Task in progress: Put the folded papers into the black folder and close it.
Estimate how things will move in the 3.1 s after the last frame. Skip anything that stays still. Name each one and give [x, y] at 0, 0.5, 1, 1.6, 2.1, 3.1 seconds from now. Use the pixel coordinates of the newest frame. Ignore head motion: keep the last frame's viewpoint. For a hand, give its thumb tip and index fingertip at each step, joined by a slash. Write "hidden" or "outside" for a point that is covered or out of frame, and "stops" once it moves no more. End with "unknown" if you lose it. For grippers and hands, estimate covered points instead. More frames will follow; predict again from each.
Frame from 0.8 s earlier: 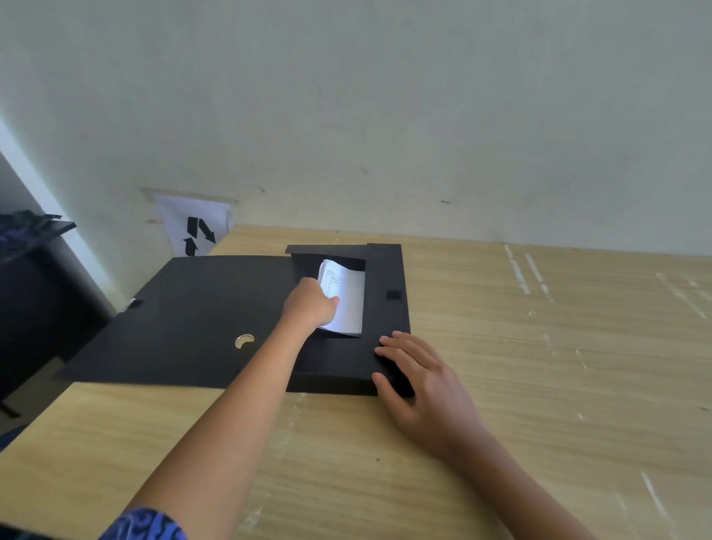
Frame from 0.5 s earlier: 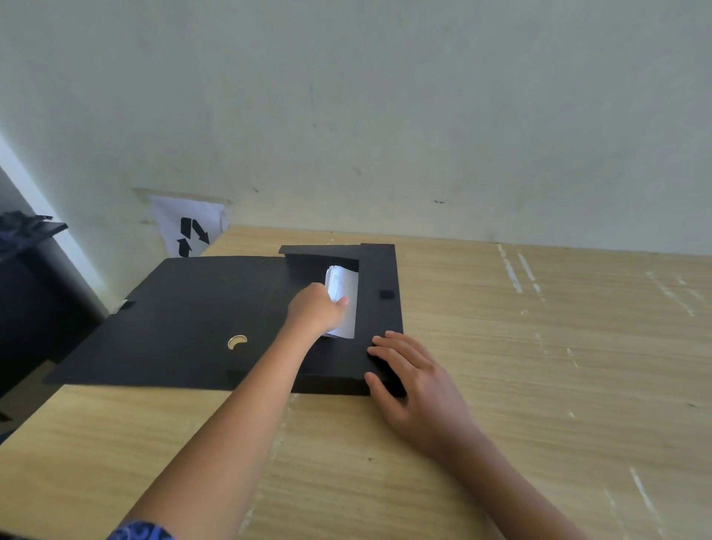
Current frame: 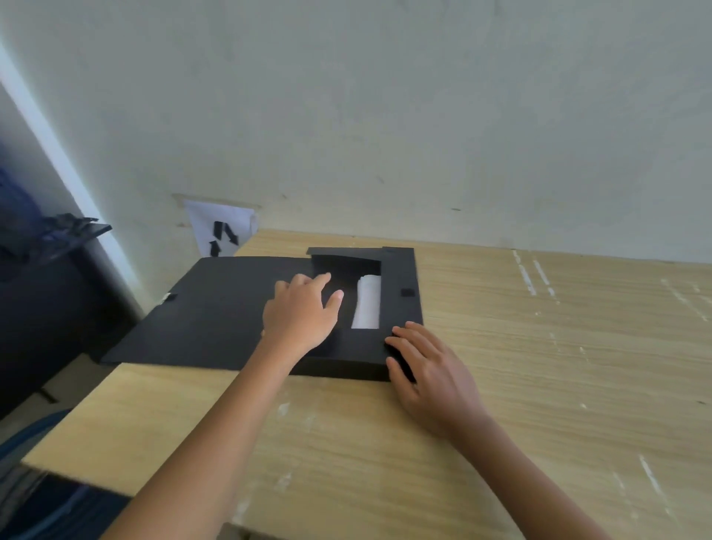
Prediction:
black box folder: [347, 317] [347, 317] [331, 318] [335, 315] [347, 311] [453, 304]
left hand: [338, 288]/[327, 269] [176, 352]/[157, 335] [133, 334]/[87, 327] [253, 265]/[256, 239] [376, 351]/[387, 325] [478, 364]/[482, 319]
right hand: [388, 359]/[386, 336] [288, 376]/[293, 337] [286, 379]/[293, 339] [394, 325]/[396, 303] [436, 315]/[422, 291] [493, 369]/[508, 315]

